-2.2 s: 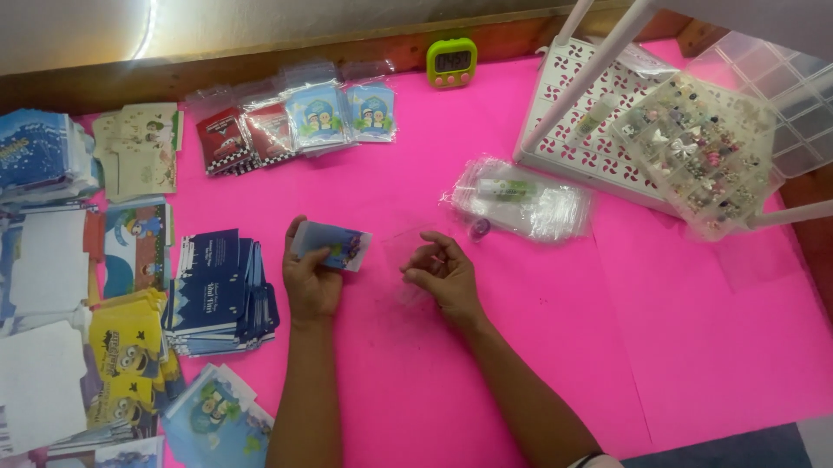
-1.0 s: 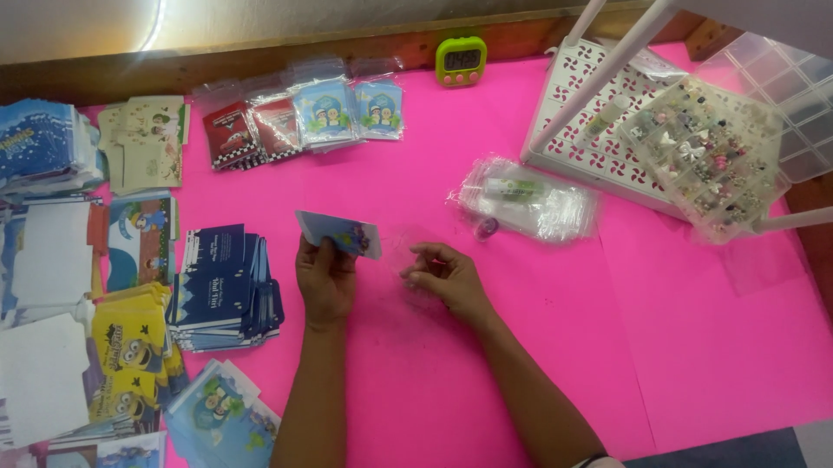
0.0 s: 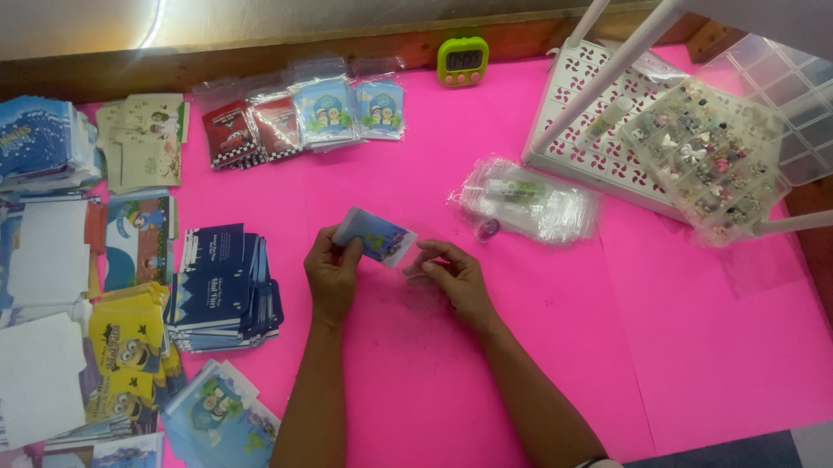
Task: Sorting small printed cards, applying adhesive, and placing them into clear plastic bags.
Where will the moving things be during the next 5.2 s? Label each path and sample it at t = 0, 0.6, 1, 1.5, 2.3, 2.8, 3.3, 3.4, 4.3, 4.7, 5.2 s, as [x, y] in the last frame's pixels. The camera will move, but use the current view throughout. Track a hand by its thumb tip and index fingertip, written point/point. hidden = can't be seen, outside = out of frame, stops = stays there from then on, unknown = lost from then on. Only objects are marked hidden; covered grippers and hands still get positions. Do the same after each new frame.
folded light blue cartoon envelope: [375, 238] [374, 244] [379, 246] [392, 248] [407, 270] [414, 281] [416, 283] [414, 275] [414, 272] [429, 266] [408, 267]
clear plastic bag: [418, 274] [416, 278] [418, 280] [416, 282] [414, 295] [416, 293] [417, 282] [413, 269] [408, 264] [424, 255] [399, 259]
left hand: [357, 241]/[353, 235] [355, 246]/[353, 246] [359, 246]/[359, 244] [377, 249]/[366, 222] [383, 251]/[388, 242] [398, 254]/[399, 250] [406, 259]/[398, 259] [399, 253]/[393, 252] [396, 253]/[395, 241] [363, 245]/[354, 207] [372, 250]/[354, 204]
right hand: [422, 265]/[418, 244] [427, 267]/[425, 232] [422, 268]/[429, 230] [415, 269]/[416, 240] [412, 272]/[401, 257] [415, 267]/[407, 254] [415, 270]/[412, 243] [412, 276]/[410, 243] [416, 268]/[414, 238] [432, 257]/[424, 233] [452, 242]/[406, 250]

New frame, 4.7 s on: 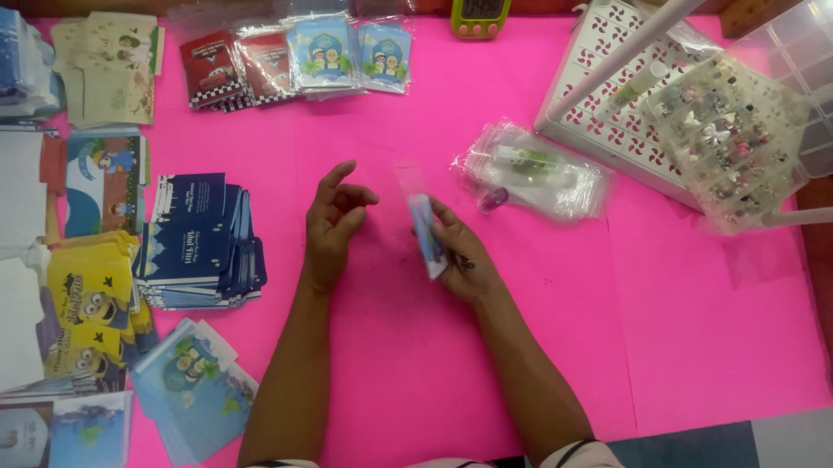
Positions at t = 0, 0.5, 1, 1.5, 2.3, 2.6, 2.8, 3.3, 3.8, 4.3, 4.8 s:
folded light blue cartoon envelope: [427, 235] [405, 235] [407, 209] [390, 66] [412, 94] [412, 94] [412, 94] [412, 94] [412, 94] [403, 67] [391, 51]
clear plastic bag: [423, 224] [397, 226] [406, 198] [391, 54] [416, 84] [416, 84] [416, 84] [416, 84] [416, 84] [402, 57] [392, 42]
left hand: [359, 208]/[352, 164] [368, 213]/[351, 162] [391, 215]/[365, 160] [360, 53]/outside [307, 60]/[287, 1] [341, 67]/[321, 21] [344, 90]/[329, 37] [332, 53]/[332, 50] [390, 105]/[385, 104] [403, 99]/[405, 92] [395, 79]/[395, 69]
right hand: [432, 226]/[425, 200] [455, 211]/[405, 216] [425, 218]/[433, 199] [420, 225]/[439, 192] [416, 226]/[428, 196] stops

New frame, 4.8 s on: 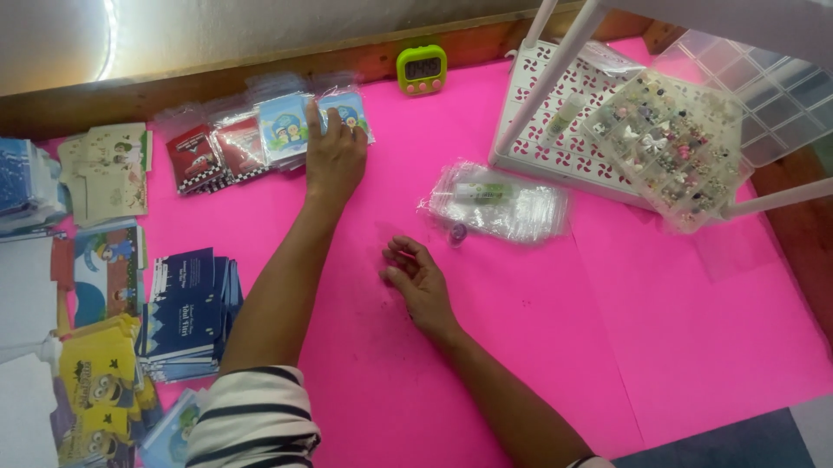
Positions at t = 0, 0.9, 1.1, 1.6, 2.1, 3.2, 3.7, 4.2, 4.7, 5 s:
unfolded light blue card with white back: hidden hidden hidden hidden hidden [262, 383] [269, 390] [254, 393] [247, 394] [247, 394]
left hand: [354, 140]/[353, 131] [352, 140]/[354, 143] [353, 147]/[355, 150] [347, 166]/[352, 174] [307, 284]/[304, 281] [315, 363]/[312, 348] [276, 375]/[260, 327] [281, 395]/[241, 360] [277, 410]/[257, 388] [297, 411]/[255, 391]
right hand: [388, 269]/[394, 239] [388, 268]/[393, 239] [387, 268]/[392, 239] [387, 268]/[391, 239] [383, 273]/[379, 252] [381, 273]/[377, 255] stops

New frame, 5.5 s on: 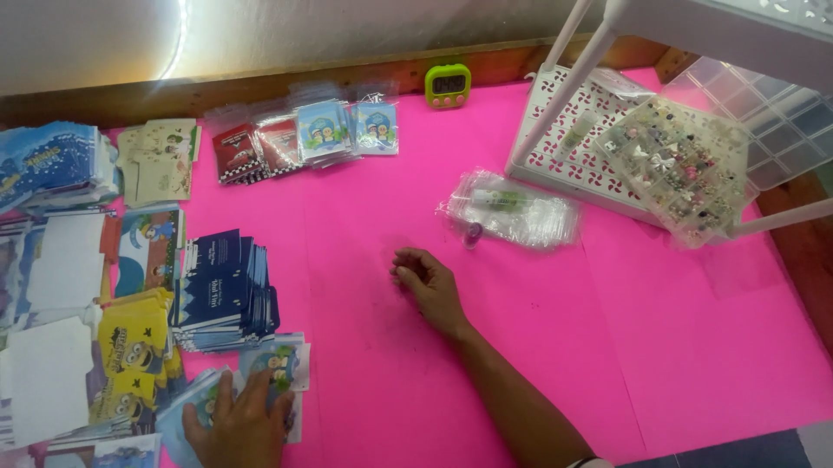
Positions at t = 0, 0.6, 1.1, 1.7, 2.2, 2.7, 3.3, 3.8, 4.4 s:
unfolded light blue card with white back: [269, 380] [343, 291] [396, 249] [403, 265] [394, 259] [397, 263] [400, 268] [399, 270] [403, 276]
purple glue stick: [474, 234] [474, 234] [474, 234] [474, 234] [474, 234] [475, 239] [453, 234] [432, 245] [424, 247]
left hand: [283, 398]/[267, 372] [336, 306]/[341, 296] [374, 260]/[365, 220] [383, 245]/[385, 236] [370, 234]/[379, 234] [380, 239]/[388, 236] [381, 242]/[389, 243] [377, 250]/[382, 244] [396, 261]/[394, 230]
right hand: [401, 270]/[397, 255] [412, 270]/[403, 242] [430, 255]/[443, 237] [441, 249]/[440, 242] [450, 262]/[474, 252] [465, 246]/[502, 222] [455, 246]/[464, 230] [432, 253]/[448, 244] [426, 255]/[440, 237]

